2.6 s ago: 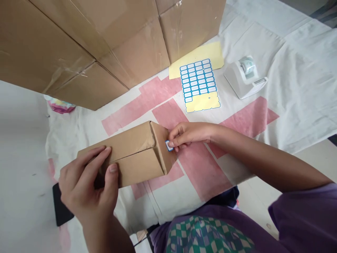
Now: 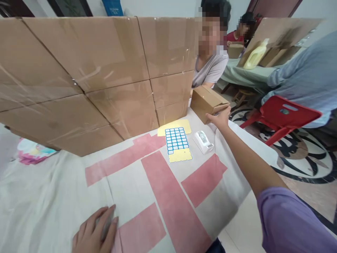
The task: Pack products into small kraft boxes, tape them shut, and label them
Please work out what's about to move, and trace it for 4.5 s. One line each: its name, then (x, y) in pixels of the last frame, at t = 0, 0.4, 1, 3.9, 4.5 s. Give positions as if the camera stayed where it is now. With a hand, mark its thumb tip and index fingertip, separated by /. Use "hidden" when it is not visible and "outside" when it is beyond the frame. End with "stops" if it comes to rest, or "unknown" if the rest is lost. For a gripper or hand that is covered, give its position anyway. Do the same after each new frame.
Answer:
small kraft box: (209, 103) (198, 100) (158, 106) hidden hidden
small kraft box: hidden (21, 137) (7, 127) (60, 226) (97, 213)
pink and white product pouch: (34, 151) (34, 151) (29, 147) hidden (59, 201)
left hand: (113, 224)/(114, 207) (95, 232)/(99, 227) (24, 154)/(22, 156) outside (57, 252)/outside
right hand: (204, 115)/(223, 104) (193, 112)/(208, 102) (9, 157)/outside unknown

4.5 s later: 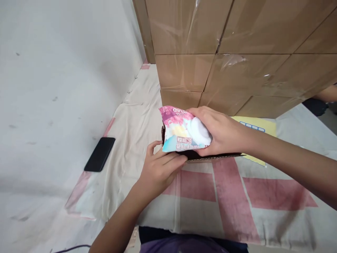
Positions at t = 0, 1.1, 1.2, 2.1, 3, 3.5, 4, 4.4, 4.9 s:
small kraft box: (203, 153) (202, 142) (201, 140) (193, 144) (186, 142) (201, 143) (193, 145) stops
pink and white product pouch: (184, 130) (191, 142) stops
strip of clear tape: hidden hidden hidden hidden hidden hidden hidden (317, 162) (309, 175)
left hand: (180, 158)/(185, 161) (179, 158)/(187, 149) (176, 156)/(174, 135) (169, 142)/(173, 133) (188, 156)/(186, 136) (212, 161)/(225, 149) (298, 177)/(300, 141) (296, 177)/(292, 142) (300, 176)/(293, 142)
right hand: (196, 147)/(184, 116) (216, 128)/(213, 124) (253, 120)/(244, 122) (218, 142)/(214, 131) (295, 145)/(290, 140) (307, 152)/(305, 152) (302, 162)/(320, 172) (306, 160)/(330, 173) (302, 176)/(317, 188)

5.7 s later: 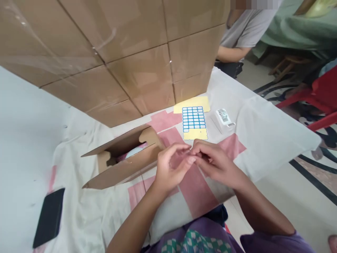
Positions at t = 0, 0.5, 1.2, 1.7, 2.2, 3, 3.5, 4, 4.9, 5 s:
strip of clear tape: (190, 151) (80, 210) (103, 160) (113, 155) (111, 154) (113, 150) (117, 150) (117, 154) (131, 148) (131, 148)
left hand: (193, 155)/(191, 148) (109, 194)/(111, 193) (119, 151)/(122, 154) (130, 149)/(130, 148) (124, 152)/(123, 152) (128, 151)/(126, 150) (132, 152)/(128, 146) (130, 146)/(128, 133) (152, 162)/(155, 154) (197, 160)/(195, 146)
right hand: (191, 157)/(197, 162) (136, 166)/(126, 152) (135, 150)/(131, 144) (133, 149)/(128, 146) (134, 148)/(129, 145) (134, 148)/(127, 146) (134, 148)/(128, 148) (138, 151)/(131, 153) (201, 120)/(199, 115) (202, 119)/(201, 115)

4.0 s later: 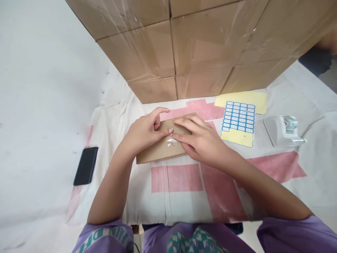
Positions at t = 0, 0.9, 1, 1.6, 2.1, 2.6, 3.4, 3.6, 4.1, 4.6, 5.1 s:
small kraft box: (166, 141) (171, 141) (171, 141) (171, 141) (171, 141) (171, 141) (171, 141) (171, 141) (171, 141) (171, 141) (177, 138)
sheet of blue-bordered labels: (239, 123) (239, 123) (239, 123) (238, 127) (230, 128) (233, 120) (239, 131) (239, 132) (252, 126) stops
blue-bordered label sticker: hidden (242, 131) (242, 131) (228, 136) (219, 134) (224, 135) (233, 138) (237, 139) (250, 175) (235, 156) (236, 111)
strip of clear tape: (171, 138) (190, 138) (190, 138) (190, 138) (190, 138) (190, 138) (190, 138) (190, 138) (190, 138) (190, 138) (178, 144)
left hand: (171, 130)/(170, 115) (209, 161)/(227, 157) (244, 171)/(249, 155) (236, 162)/(236, 149) (234, 159)/(229, 138) (229, 151)/(233, 137) (235, 143)/(240, 137) (231, 139)/(236, 135) (231, 172)/(237, 173) (183, 162)/(184, 148) (169, 138)/(170, 141)
right hand: (181, 139)/(171, 139) (256, 123)/(255, 116) (260, 123)/(259, 118) (263, 125)/(264, 121) (261, 123)/(260, 125) (240, 132)/(243, 123) (242, 146)/(242, 138) (242, 144)/(244, 136) (239, 144)/(229, 151) (228, 153)/(229, 159) (226, 130)/(233, 114)

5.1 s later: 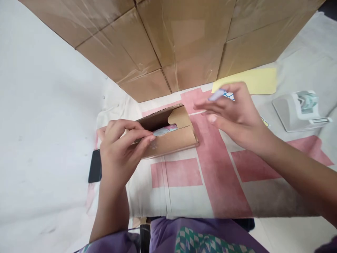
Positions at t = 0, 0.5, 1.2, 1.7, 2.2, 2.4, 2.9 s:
small kraft box: (164, 134) (164, 133) (163, 134) (173, 132) (176, 131) (179, 132) (169, 143)
blue-bordered label sticker: (216, 95) (179, 109) (202, 103) (195, 127) (193, 128) (192, 131) (193, 146)
strip of clear tape: (153, 140) (157, 136) (157, 135) (161, 134) (163, 136) (161, 137) (157, 147)
left hand: (151, 135)/(151, 137) (158, 129)/(159, 131) (158, 122)/(158, 117) (155, 124)/(156, 117) (156, 125)/(156, 117) (157, 126)/(157, 118) (160, 132)/(160, 125)
right hand: (206, 118)/(213, 99) (176, 131)/(171, 110) (195, 107)/(199, 107) (195, 128)/(193, 119) (190, 127)/(194, 121) (192, 133)/(185, 119) (193, 154)/(182, 129)

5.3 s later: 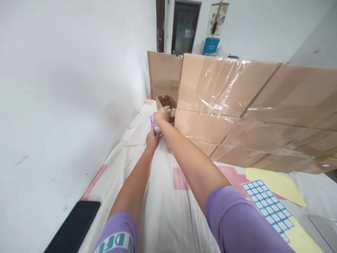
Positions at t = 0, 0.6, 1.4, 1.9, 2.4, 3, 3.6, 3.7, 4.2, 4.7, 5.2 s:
small kraft box: (167, 109) (139, 109) hidden hidden outside outside outside outside outside outside outside
purple tissue pack: (154, 125) (122, 137) outside outside (243, 229) (223, 232) (235, 248) (237, 250) (237, 250) hidden hidden
left hand: (161, 130)/(157, 127) (126, 157)/(115, 145) unknown
right hand: (156, 114)/(166, 106) (133, 125)/(138, 135) unknown

